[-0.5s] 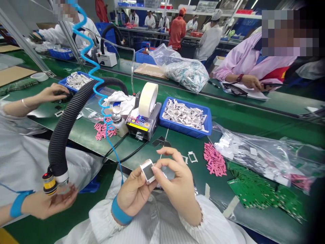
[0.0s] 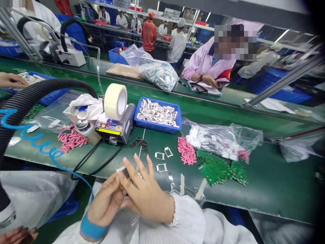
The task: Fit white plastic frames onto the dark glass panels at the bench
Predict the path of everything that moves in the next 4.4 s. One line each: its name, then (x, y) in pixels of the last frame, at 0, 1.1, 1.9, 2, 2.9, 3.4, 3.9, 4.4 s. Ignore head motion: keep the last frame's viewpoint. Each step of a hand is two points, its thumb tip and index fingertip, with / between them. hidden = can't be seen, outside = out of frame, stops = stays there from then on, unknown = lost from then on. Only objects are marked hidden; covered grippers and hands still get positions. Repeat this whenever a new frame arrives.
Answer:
white plastic frame with dark glass panel: (124, 174) (151, 183) (134, 183) (134, 184) hidden hidden hidden hidden
green circuit board: hidden (215, 167) hidden hidden (174, 125) (185, 115) (192, 119) (192, 119)
white plastic frame: (168, 152) (168, 152) (168, 152) (168, 152) (168, 152) (168, 152) (169, 152) (140, 179)
left hand: (125, 177)/(124, 170) (147, 177)/(153, 172) (135, 178)/(139, 166) (134, 180)/(139, 167) (135, 160)/(135, 145) (119, 165)/(122, 159) (126, 168)/(129, 163) (138, 176)/(143, 167)
right hand: (119, 202)/(119, 172) (202, 162)/(204, 163) (147, 190)/(142, 192) (147, 191)/(138, 189) (177, 143)/(177, 140) (182, 113)/(183, 111) (172, 155)/(171, 150) (141, 188)/(143, 191)

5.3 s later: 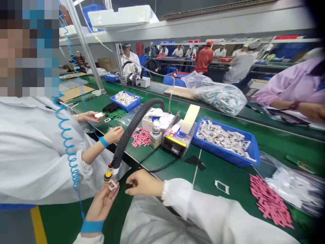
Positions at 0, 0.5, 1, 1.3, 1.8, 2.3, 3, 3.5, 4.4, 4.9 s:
white plastic frame: (113, 185) (128, 186) (195, 217) (219, 227) (221, 224) (188, 189) (204, 205) (219, 219) (213, 214) (215, 217)
dark glass panel: hidden (138, 184) (200, 202) (214, 205) (213, 203) (194, 188) (213, 200) (213, 198) (208, 196) (209, 198)
left hand: (110, 185)/(111, 176) (126, 180)/(132, 178) (187, 209)/(202, 219) (213, 228)/(225, 230) (216, 228)/(228, 233) (182, 184)/(189, 185) (195, 196)/(210, 210) (213, 226)/(224, 223) (208, 213)/(217, 215) (211, 226)/(220, 219)
right hand: (126, 195)/(127, 189) (135, 194)/(132, 185) (207, 206)/(206, 197) (221, 200)/(219, 204) (214, 195)/(215, 202) (201, 196)/(202, 202) (219, 220)/(211, 193) (218, 194)/(217, 198) (213, 191)/(213, 196) (209, 191)/(210, 196)

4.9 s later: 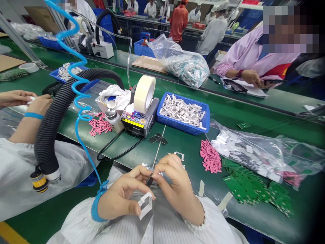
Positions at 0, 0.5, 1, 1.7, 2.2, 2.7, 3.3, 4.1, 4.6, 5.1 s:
white plastic frame: (145, 205) (130, 175) (140, 182) (149, 198) (156, 188) (154, 182) (163, 190) (147, 187) (139, 177) (150, 179)
dark glass panel: (150, 180) (142, 165) (156, 174) (151, 196) (156, 188) (154, 183) (163, 190) (147, 187) (139, 177) (150, 179)
small white backing sheet: hidden hidden hidden hidden hidden hidden (175, 163) (154, 171) (149, 165) (161, 164)
left hand: (141, 214)/(155, 200) (123, 166)/(138, 169) (136, 171)/(151, 175) (156, 181)/(162, 192) (156, 175)/(167, 180) (151, 173)/(159, 174) (159, 188)/(173, 180) (143, 180)/(151, 174) (133, 171)/(144, 165) (144, 177)/(157, 172)
right hand: (155, 170)/(154, 176) (155, 171)/(156, 177) (159, 177)/(158, 163) (159, 196)/(146, 195) (198, 152)/(191, 142) (208, 128)/(211, 127) (179, 168)/(174, 162) (159, 169)/(152, 167) (155, 173)/(157, 174) (167, 164)/(162, 164)

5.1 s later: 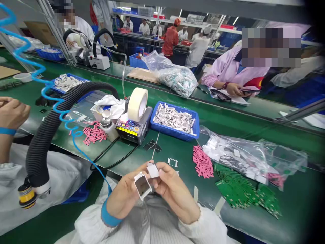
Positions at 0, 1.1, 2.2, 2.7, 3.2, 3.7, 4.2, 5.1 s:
white plastic frame: (143, 185) (150, 176) (134, 180) (123, 179) (97, 183) (57, 191) (131, 175) (138, 176)
dark glass panel: (143, 185) hidden hidden hidden (97, 183) (57, 191) (131, 176) (138, 176)
small white backing sheet: (153, 170) (150, 175) (134, 180) (123, 179) hidden hidden hidden hidden
pink rubber strip: hidden (201, 170) hidden (130, 181) hidden hidden hidden hidden
left hand: (137, 183)/(150, 178) (146, 170)/(152, 168) (128, 176)/(137, 170) (121, 182)/(121, 165) (92, 183)/(96, 176) (51, 194)/(55, 183) (129, 179)/(131, 167) (136, 177)/(136, 166)
right hand: (159, 170)/(154, 169) (201, 169)/(200, 170) (143, 185)/(135, 191) (126, 184)/(127, 178) (126, 149)/(127, 148) (131, 137)/(132, 141) (126, 194)/(125, 201) (142, 170)/(142, 175)

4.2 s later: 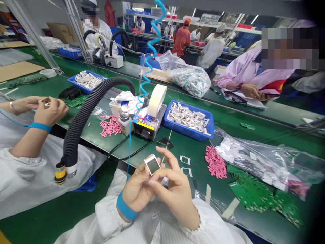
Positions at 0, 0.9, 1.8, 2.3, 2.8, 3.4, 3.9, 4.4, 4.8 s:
white plastic frame: (153, 165) (160, 166) (181, 184) (182, 182) (186, 177) (169, 171) hidden hidden hidden
dark glass panel: (153, 165) (160, 166) hidden hidden hidden hidden hidden hidden hidden
pink rubber strip: hidden hidden hidden (183, 190) (189, 186) hidden hidden hidden hidden
green circuit board: hidden hidden hidden (251, 190) (219, 160) (182, 152) (192, 149) (235, 114) (222, 124)
left hand: (152, 168)/(152, 158) (158, 166)/(157, 157) (180, 178)/(181, 175) (180, 174)/(186, 172) (182, 170)/(186, 168) (166, 166)/(167, 158) (176, 160)/(172, 146) (169, 149)/(170, 146) (156, 157)/(154, 154)
right hand: (151, 180)/(151, 186) (164, 160)/(164, 165) (182, 183)/(175, 181) (239, 189)/(236, 182) (210, 180)/(208, 181) (179, 180)/(172, 173) (179, 166)/(180, 157) (230, 123)/(230, 122) (218, 123)/(220, 122)

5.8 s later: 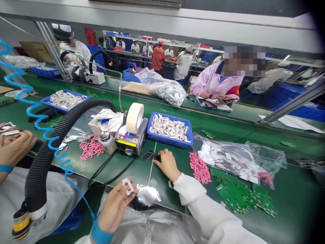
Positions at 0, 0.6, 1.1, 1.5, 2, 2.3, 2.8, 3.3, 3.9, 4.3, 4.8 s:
white plastic frame: (128, 186) (37, 228) (77, 237) (120, 233) (148, 230) (147, 226) (129, 191) (145, 207) (139, 217) (145, 224) (145, 220)
dark glass panel: (156, 157) (36, 228) (82, 222) (128, 214) (158, 200) (156, 198) (140, 178) (153, 191) (151, 190) (152, 192) (151, 189)
left hand: (128, 185)/(131, 180) (36, 230)/(37, 215) (69, 231)/(84, 220) (110, 234)/(130, 220) (146, 243)/(159, 217) (146, 241)/(158, 213) (126, 192)/(135, 183) (143, 208)/(152, 197) (134, 217)/(150, 210) (144, 232)/(155, 209) (144, 227)/(154, 205)
right hand: (156, 161)/(159, 156) (33, 242)/(40, 229) (89, 228)/(83, 211) (131, 228)/(128, 203) (161, 191)/(160, 197) (159, 189)/(159, 195) (150, 189)/(151, 197) (151, 190)/(148, 187) (158, 206)/(154, 187) (157, 185)/(157, 189) (156, 184)/(155, 189)

